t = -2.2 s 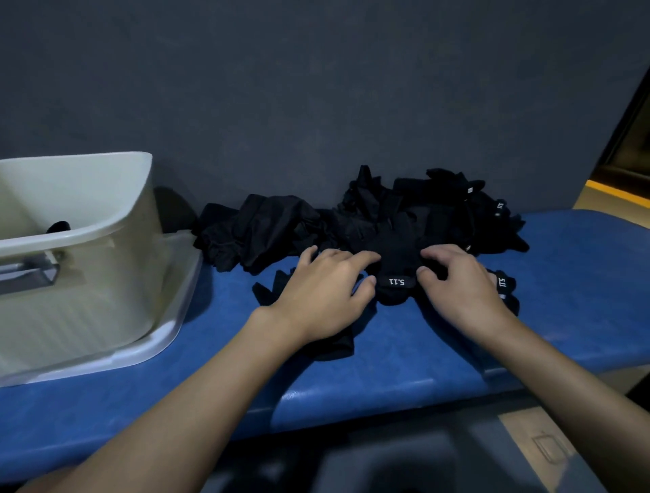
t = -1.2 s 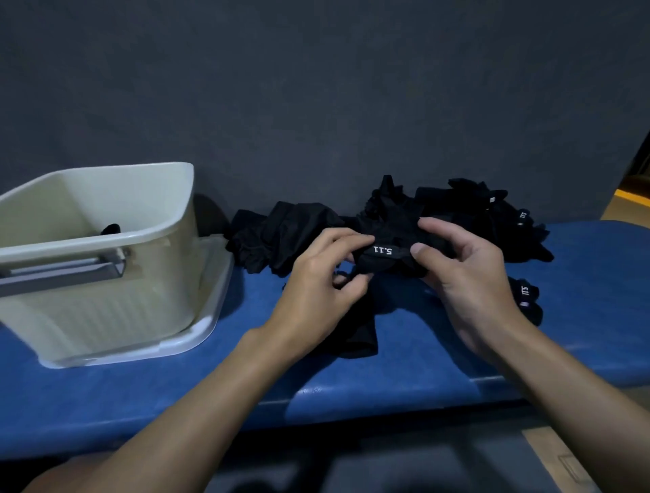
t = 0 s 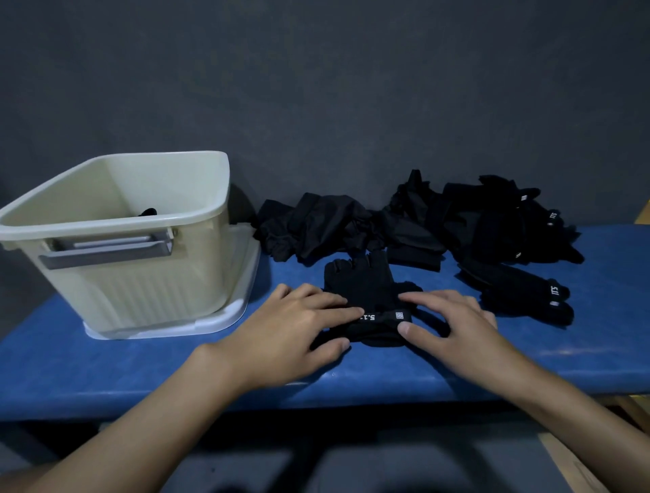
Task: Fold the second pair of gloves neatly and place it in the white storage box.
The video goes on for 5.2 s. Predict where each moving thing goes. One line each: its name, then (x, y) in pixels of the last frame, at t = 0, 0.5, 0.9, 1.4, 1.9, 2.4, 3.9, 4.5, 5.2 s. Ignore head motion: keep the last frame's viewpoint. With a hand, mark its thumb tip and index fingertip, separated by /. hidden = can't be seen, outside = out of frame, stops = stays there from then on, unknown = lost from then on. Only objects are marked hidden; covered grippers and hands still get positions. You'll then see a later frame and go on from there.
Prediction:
black fingerless glove: (370, 294) (367, 289) (374, 289) (384, 283) (413, 276) (417, 279) (427, 284) (414, 315) (423, 311)
black fingerless glove: (374, 337) (374, 337) (374, 337) (374, 337) (356, 309) (324, 303) (336, 294) stops
left hand: (349, 338)/(364, 303) (338, 333)/(326, 291) (346, 336)/(343, 315) (352, 333)/(343, 317) (342, 339)/(351, 306) (328, 343)/(340, 312) (396, 290)/(414, 253) (413, 333)/(410, 297) (426, 321)/(424, 290)
right hand: (397, 324)/(393, 292) (391, 310)/(402, 282) (402, 289)/(429, 257) (406, 291)/(441, 253) (437, 282)/(480, 234) (440, 281)/(486, 234) (439, 320)/(446, 307) (433, 320)/(431, 304) (444, 323)/(443, 312)

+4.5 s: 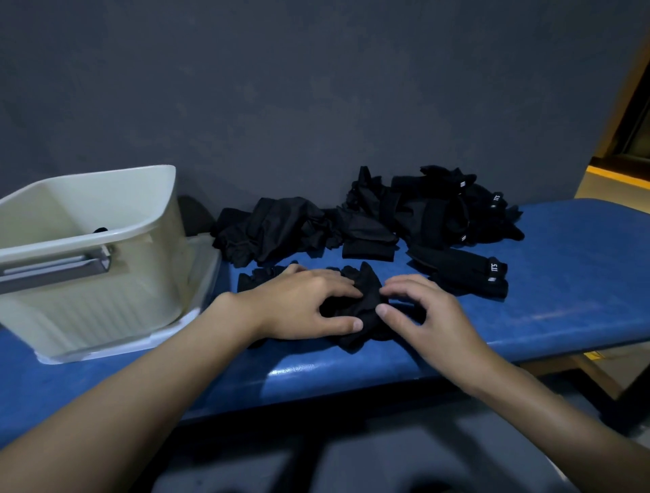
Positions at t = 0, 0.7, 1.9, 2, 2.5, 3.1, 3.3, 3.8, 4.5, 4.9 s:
black fingerless glove: (362, 305) (370, 299) stops
black fingerless glove: (461, 271) (461, 271) (468, 269) (468, 268) (474, 250) (440, 230) (411, 216) (309, 236) (254, 295) (266, 299)
left hand: (361, 322)/(362, 288) (372, 309)/(375, 280) (446, 287)/(448, 273) (447, 276)/(447, 268) (450, 261)/(447, 240) (412, 194)/(417, 196) (390, 176)/(398, 176) (267, 224)/(279, 215) (217, 304)/(248, 279) (265, 306)/(260, 278)
right hand: (378, 307)/(376, 292) (392, 309)/(388, 299) (471, 287)/(471, 278) (475, 283)/(475, 274) (488, 246)/(486, 236) (452, 213)/(471, 189) (429, 223)/(446, 190) (343, 246)/(331, 223) (264, 338)/(264, 272) (303, 345)/(298, 266)

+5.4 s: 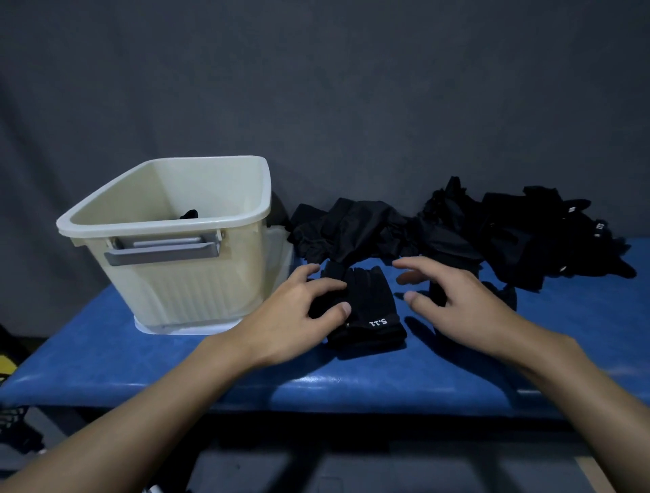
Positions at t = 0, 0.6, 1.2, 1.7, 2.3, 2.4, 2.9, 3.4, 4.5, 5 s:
black fingerless glove: (366, 335) (366, 335) (366, 335) (359, 325) (353, 326) (356, 326) (363, 330) (359, 329) (366, 325) (371, 324)
black fingerless glove: (366, 303) (361, 305) (355, 297) (360, 301) (360, 301) (363, 301) (377, 308) (372, 306) (371, 312) (373, 314)
left hand: (348, 304)/(347, 278) (342, 294)/(335, 267) (330, 282)/(333, 248) (341, 305)/(336, 269) (332, 301)/(335, 277) (336, 305)/(339, 281) (322, 299)/(334, 289) (326, 313)/(332, 304) (362, 319)/(352, 274) (365, 323)/(363, 282)
right hand: (402, 294)/(387, 264) (378, 289)/(368, 298) (385, 266)/(368, 271) (375, 293)/(375, 276) (384, 339)/(365, 318) (391, 331)/(373, 314) (401, 321)/(386, 302) (366, 355)/(361, 328) (375, 331)/(365, 287) (371, 332)/(364, 284)

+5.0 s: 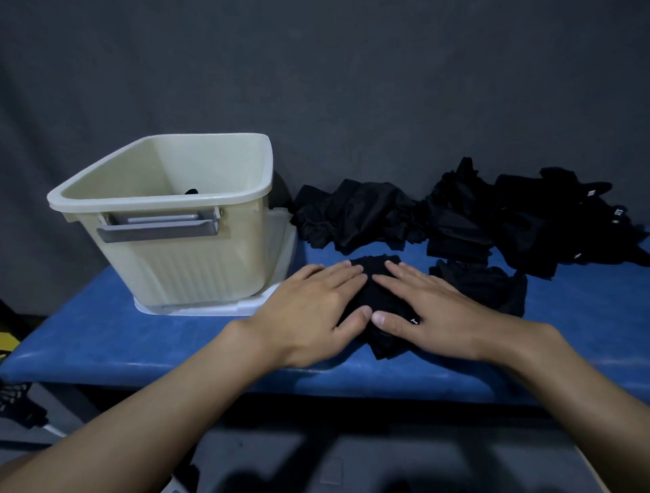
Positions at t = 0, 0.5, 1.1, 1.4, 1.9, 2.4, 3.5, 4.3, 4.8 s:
black fingerless glove: (376, 308) (380, 307) (386, 307) (375, 308) (378, 306) (383, 300) (384, 295) (383, 299) (383, 301)
black fingerless glove: (378, 299) (380, 298) (387, 298) (375, 298) (378, 295) (384, 294) (384, 285) (381, 292) (381, 296)
left hand: (370, 307)/(368, 266) (371, 309)/(360, 259) (376, 317)/(366, 271) (376, 320)/(364, 268) (383, 359)/(388, 305) (383, 320)/(382, 307) (365, 273)/(361, 267) (362, 281)/(359, 263) (366, 281)/(359, 249)
right hand: (376, 317)/(368, 268) (386, 322)/(390, 271) (404, 312)/(399, 255) (383, 311)/(376, 272) (396, 291)/(378, 273) (420, 343)/(395, 294) (395, 273)/(394, 264) (382, 281)/(377, 255) (388, 291)/(374, 255)

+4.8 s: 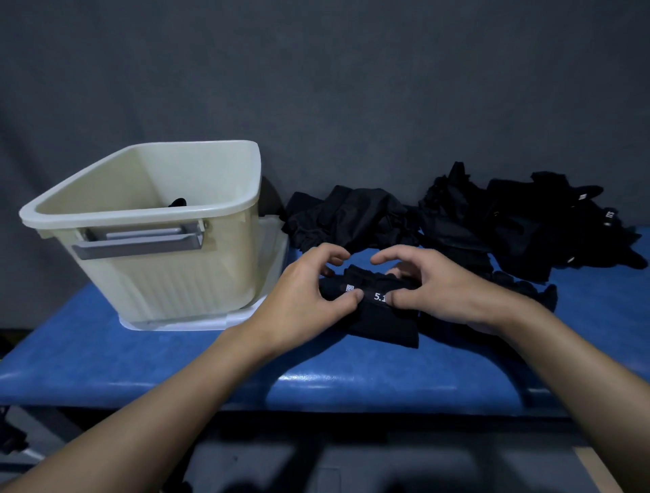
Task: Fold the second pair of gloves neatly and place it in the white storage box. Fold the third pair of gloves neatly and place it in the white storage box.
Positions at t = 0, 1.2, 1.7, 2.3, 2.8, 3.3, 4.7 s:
black fingerless glove: (376, 312) (166, 102) (161, 141) (196, 210) (218, 233) (219, 234) (223, 204)
black fingerless glove: (374, 306) (171, 98) (167, 139) (200, 207) (221, 230) (220, 231) (223, 204)
left hand: (359, 291)/(351, 257) (159, 68)/(132, 31) (158, 112)/(140, 79) (143, 147)/(152, 142) (120, 158)/(148, 159) (111, 153)/(150, 161) (118, 145)/(144, 146)
right hand: (381, 300)/(366, 264) (162, 91)/(171, 19) (163, 135)/(153, 78) (194, 199)/(192, 165) (218, 223)/(215, 201) (208, 228)/(212, 217) (179, 203)/(196, 171)

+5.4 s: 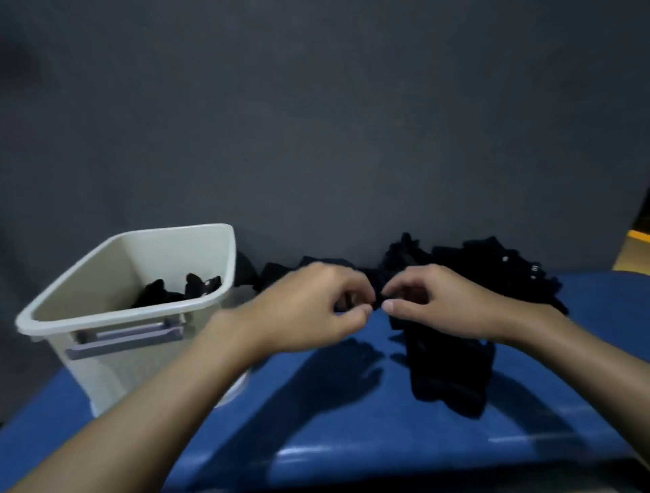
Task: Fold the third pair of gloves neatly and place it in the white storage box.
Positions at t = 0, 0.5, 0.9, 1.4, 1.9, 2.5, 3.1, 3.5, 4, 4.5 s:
black fingerless glove: (449, 364) (461, 366) (410, 373) (398, 375) (394, 371) (391, 382) stops
black fingerless glove: hidden (408, 300) (408, 300) (408, 300) (404, 300) (401, 303) (409, 307) (409, 325) (409, 337) (398, 355)
left hand: (367, 308)/(372, 303) (434, 389)/(433, 385) (394, 398)/(383, 399) (394, 393)/(382, 365) (395, 390)/(383, 366) (379, 324)/(371, 297) (388, 299)/(388, 283) (378, 304)/(378, 272) (377, 317)/(372, 280) (377, 314)/(367, 290)
right hand: (380, 307)/(380, 302) (460, 407)/(456, 380) (413, 404)/(406, 382) (414, 329)/(405, 324) (401, 322)/(388, 329) (433, 296)/(419, 293) (437, 288)/(431, 283) (427, 308)/(428, 292) (421, 317)/(425, 311) (409, 355)/(415, 311)

